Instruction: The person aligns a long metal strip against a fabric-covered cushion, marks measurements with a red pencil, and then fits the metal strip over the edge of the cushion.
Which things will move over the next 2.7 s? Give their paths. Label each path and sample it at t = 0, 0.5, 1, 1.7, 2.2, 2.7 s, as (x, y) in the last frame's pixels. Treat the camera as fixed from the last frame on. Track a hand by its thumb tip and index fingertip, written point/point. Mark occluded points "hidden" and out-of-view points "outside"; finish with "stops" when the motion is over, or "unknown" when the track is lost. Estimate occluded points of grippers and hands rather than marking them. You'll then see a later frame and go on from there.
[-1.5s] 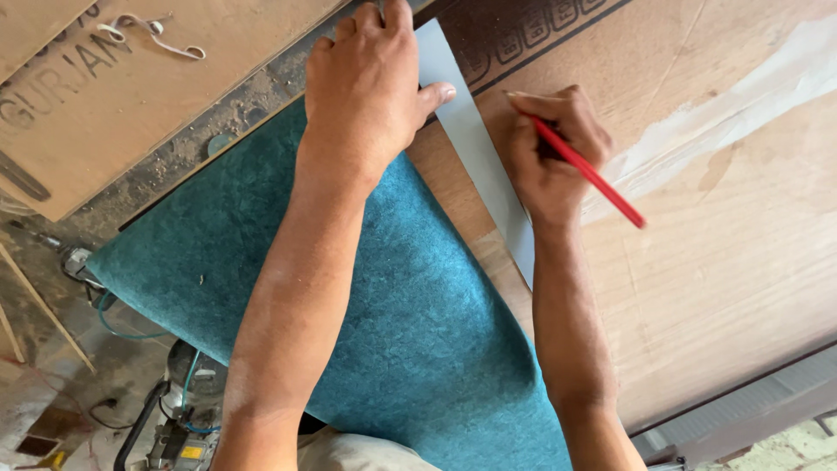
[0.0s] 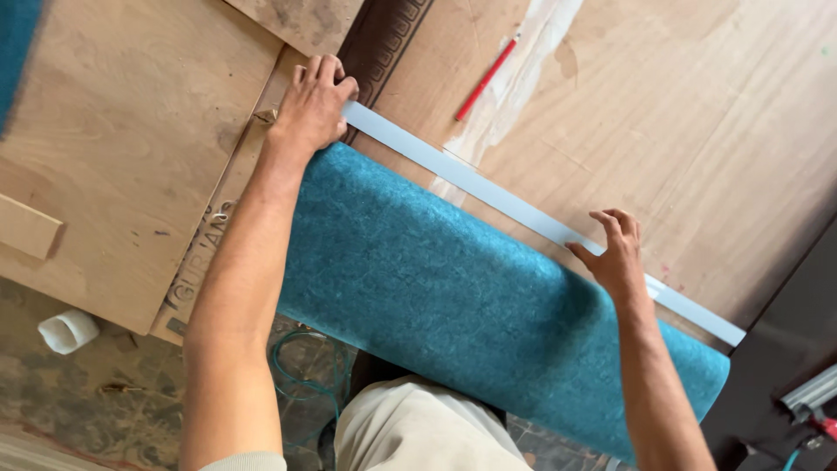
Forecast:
long metal strip: (530, 217) (534, 230) (564, 223) (595, 276) (531, 326) (520, 312)
left hand: (339, 122)/(349, 95) (330, 121)/(338, 105) (313, 98)/(316, 90) (337, 122)/(339, 126) (267, 207)/(274, 199) (262, 219)/(250, 188)
right hand: (569, 241)/(592, 212) (579, 257)/(588, 252) (595, 251)/(605, 247) (675, 327)/(699, 328) (532, 341)/(562, 331) (524, 340)/(556, 323)

